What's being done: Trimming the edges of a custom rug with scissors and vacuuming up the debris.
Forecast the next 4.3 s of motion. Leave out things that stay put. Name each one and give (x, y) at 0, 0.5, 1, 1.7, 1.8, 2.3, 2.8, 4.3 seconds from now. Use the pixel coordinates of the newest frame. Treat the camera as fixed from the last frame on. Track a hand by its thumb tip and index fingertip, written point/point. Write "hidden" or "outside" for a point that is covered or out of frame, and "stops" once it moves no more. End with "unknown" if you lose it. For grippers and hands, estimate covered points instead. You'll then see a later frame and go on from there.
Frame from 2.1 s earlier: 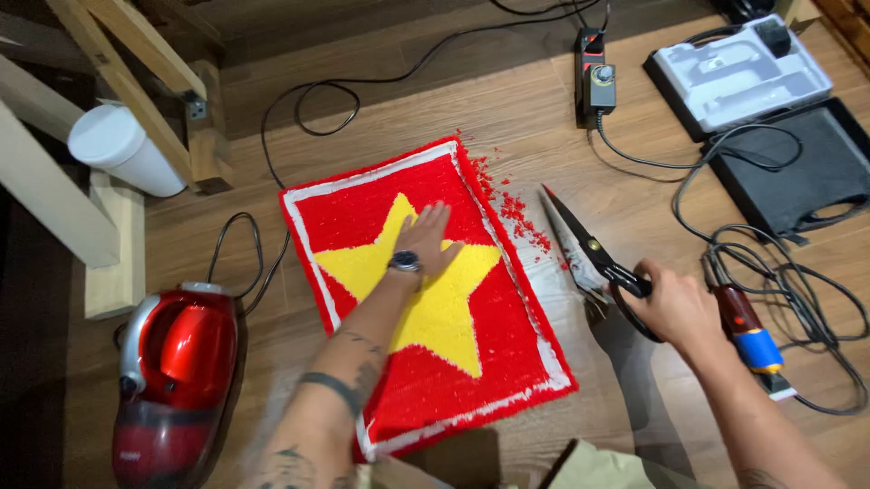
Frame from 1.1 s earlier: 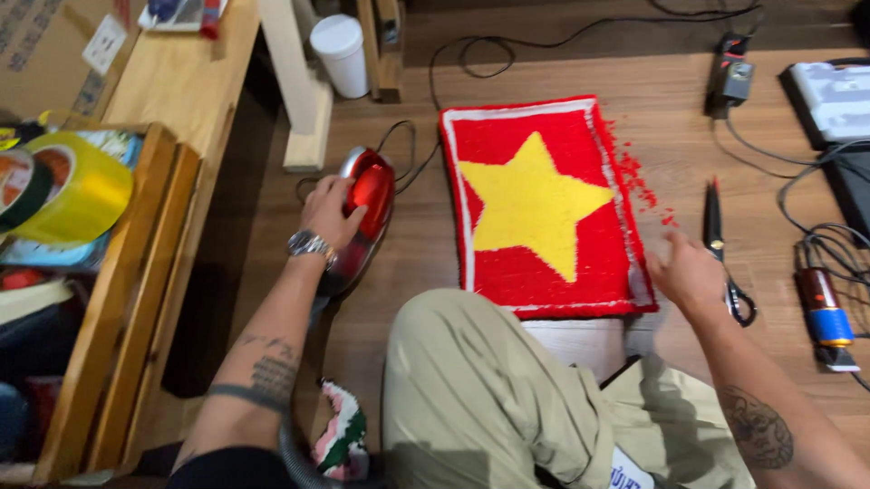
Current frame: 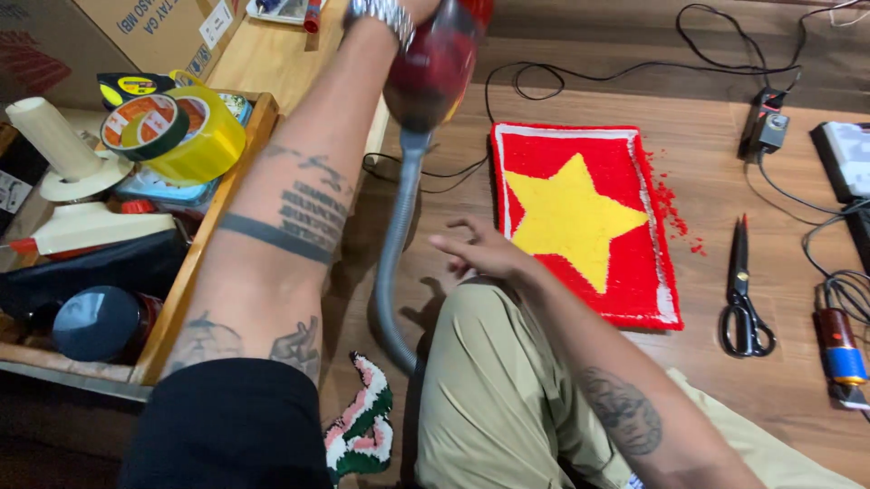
red handheld vacuum with grey hose: hidden hidden (424, 67) (579, 226) (587, 225) (584, 219) (591, 188) (586, 175)
right hand: (436, 241)/(451, 229) (455, 191)/(447, 165) (654, 120)/(689, 87) (769, 245)/(772, 250) (757, 266)/(760, 285) (714, 274)/(708, 290) (657, 203)/(653, 218) (660, 181)/(664, 201)

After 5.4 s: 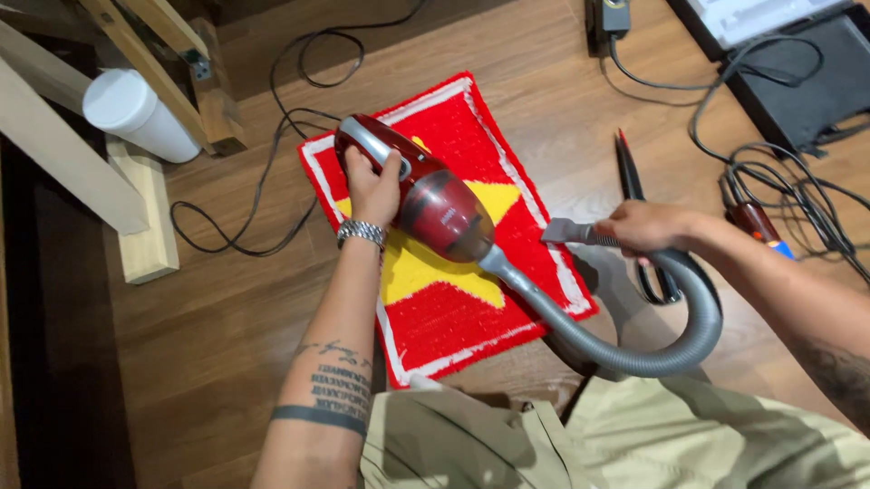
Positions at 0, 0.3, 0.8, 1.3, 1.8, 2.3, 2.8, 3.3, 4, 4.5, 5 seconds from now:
red rug with yellow star: (442, 238) (442, 238) (442, 238) (442, 238) (442, 238) (442, 238) (442, 238) (442, 238) (445, 168) (445, 149) (451, 154)
large black scissors: (633, 194) (633, 194) (633, 194) (633, 194) (633, 194) (633, 194) (633, 194) (633, 194) (633, 194) (633, 194) (640, 224)
red handheld vacuum with grey hose: (421, 193) (419, 195) (424, 194) (421, 192) (425, 192) (426, 193) (305, 221) (249, 305) (265, 304) (257, 308) (257, 308)
left hand: (395, 150)/(378, 144) (394, 151)/(377, 146) (398, 150)/(381, 147) (397, 148)/(380, 142) (400, 149)/(383, 144) (407, 169)/(398, 154) (251, 177)/(255, 187) (179, 263)/(193, 268) (235, 264)/(190, 267) (488, 214)/(474, 184) (577, 246)/(553, 180)
right hand: (593, 225)/(611, 250) (643, 305)/(660, 331) (707, 210)/(706, 238) (667, 140)/(653, 164) (668, 165)/(683, 191) (625, 166)/(633, 194) (682, 157)/(637, 185) (552, 308)/(552, 261) (574, 236)/(599, 202) (563, 223)/(573, 208) (653, 283)/(671, 251)

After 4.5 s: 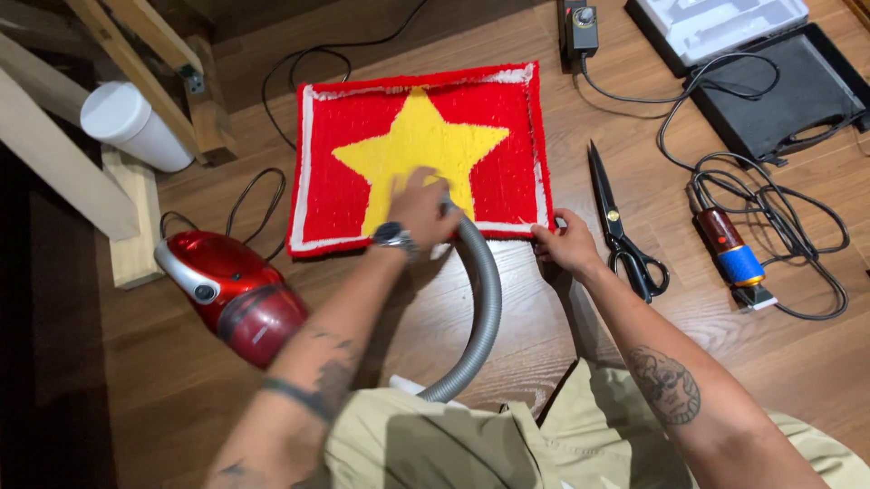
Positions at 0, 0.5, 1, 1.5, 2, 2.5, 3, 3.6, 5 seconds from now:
red rug with yellow star: (419, 156) (418, 162) (415, 200) (423, 196) (429, 201) (431, 201) (428, 203) (429, 226) (431, 228)
large black scissors: (614, 223) (609, 229) (607, 255) (621, 258) (614, 274) (614, 276) (592, 284) (570, 265) (567, 263)
left hand: (459, 216)/(446, 188) (547, 248)/(525, 186) (550, 270)/(520, 223) (558, 247)/(549, 204) (570, 215)/(556, 175) (571, 208)/(554, 168) (570, 193)/(550, 158) (565, 171)/(533, 147) (573, 179)/(535, 152)
right hand: (535, 227)/(547, 213) (621, 284)/(639, 254) (621, 304)/(642, 288) (623, 299)/(636, 290) (619, 306)/(644, 307) (613, 309)/(631, 318) (581, 311)/(587, 324) (558, 289)/(569, 302) (558, 274)/(570, 289)

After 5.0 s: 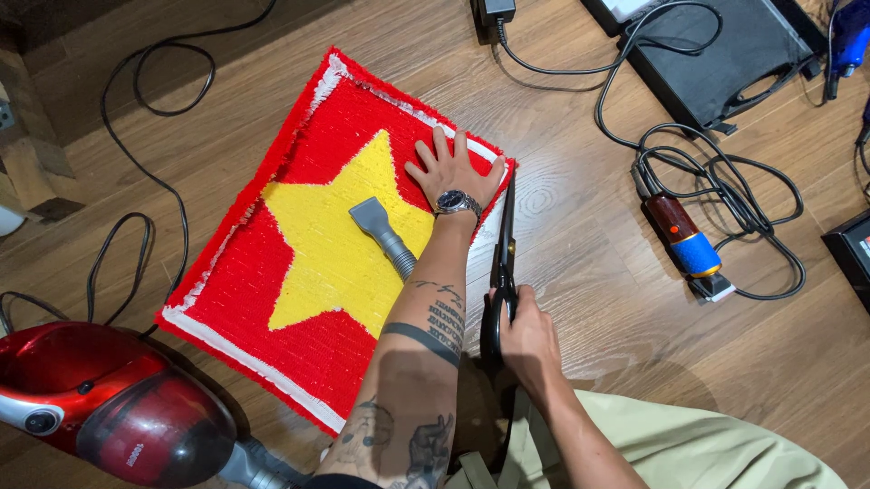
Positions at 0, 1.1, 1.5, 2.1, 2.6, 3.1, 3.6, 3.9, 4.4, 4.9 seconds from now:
red rug with yellow star: (343, 242) (338, 240) (337, 239) (336, 240) (336, 238) (337, 238) (333, 235) (335, 235) (320, 210) (320, 211)
large black scissors: (506, 265) (518, 268) (514, 267) (513, 267) (521, 262) (522, 265) (526, 264) (525, 264) (526, 283) (528, 281)
left hand: (503, 162)/(456, 130) (502, 155)/(452, 127) (500, 154)/(451, 127) (500, 156)/(452, 129) (501, 158)/(454, 130) (500, 160)/(454, 131) (501, 164)/(458, 132) (502, 165)/(459, 132) (493, 188)/(465, 143) (491, 193)/(464, 146)
right hand: (496, 289)/(512, 298) (519, 290)/(501, 314) (513, 289)/(497, 312) (505, 287)/(495, 309) (518, 287)/(507, 308) (516, 289)/(514, 312) (520, 291)/(519, 314) (520, 292)/(518, 313) (523, 316)/(528, 328) (528, 320)/(537, 327)

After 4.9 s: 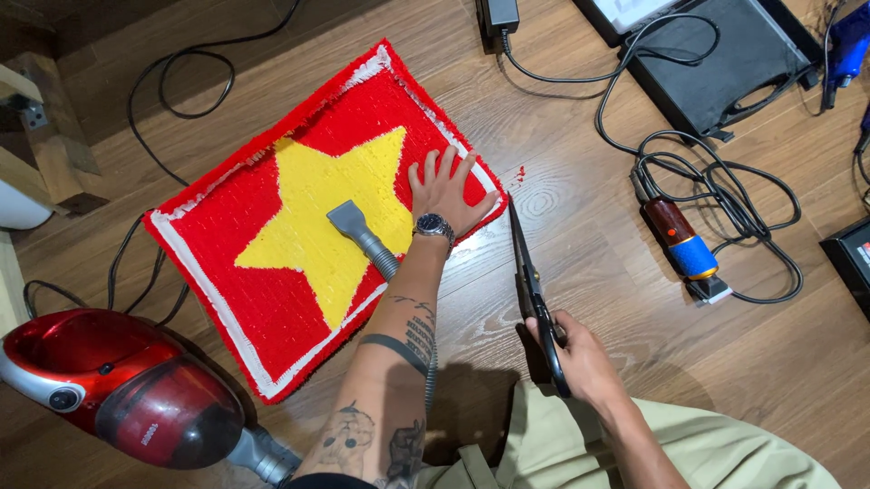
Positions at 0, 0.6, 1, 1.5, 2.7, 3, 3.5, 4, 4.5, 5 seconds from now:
large black scissors: (531, 284) (529, 299) (532, 296) (526, 295) (524, 277) (524, 281) (516, 278) stops
left hand: (496, 199)/(470, 153) (493, 215)/(470, 167) (492, 217)/(469, 169) (489, 220)/(469, 173) (485, 217)/(468, 173) (486, 219)/(470, 174) (488, 226)/(457, 177) (484, 227)/(458, 179) (482, 233)/(459, 184) (484, 240)/(461, 191)
right hand: (530, 321)/(540, 329) (530, 335)/(549, 343) (534, 336)/(548, 340) (529, 340)/(554, 338) (535, 319)/(556, 313) (531, 325)/(559, 317) (525, 321)/(552, 312) (525, 316)/(551, 306) (525, 319)/(550, 311) (519, 319)/(544, 310)

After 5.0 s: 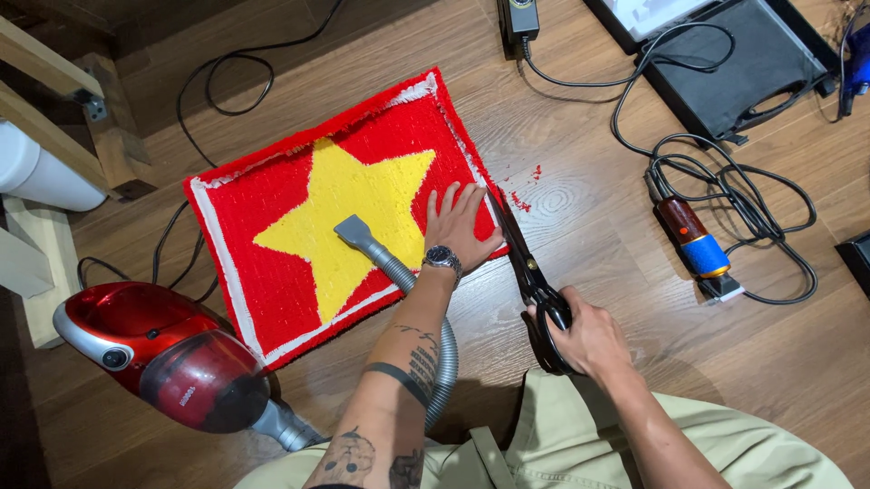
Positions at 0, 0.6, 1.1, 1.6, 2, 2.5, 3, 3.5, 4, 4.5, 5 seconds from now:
left hand: (501, 235)/(480, 188) (498, 235)/(476, 186) (498, 239)/(470, 170) stops
right hand: (534, 309)/(560, 303) (539, 303)/(562, 299) (535, 311)/(561, 306) (548, 302)/(548, 324) (542, 303)/(541, 317) (541, 296)/(539, 315) (541, 297)/(542, 314) (540, 293)/(542, 310) (537, 297)/(544, 311) (529, 307)/(554, 308) (534, 300)/(552, 299)

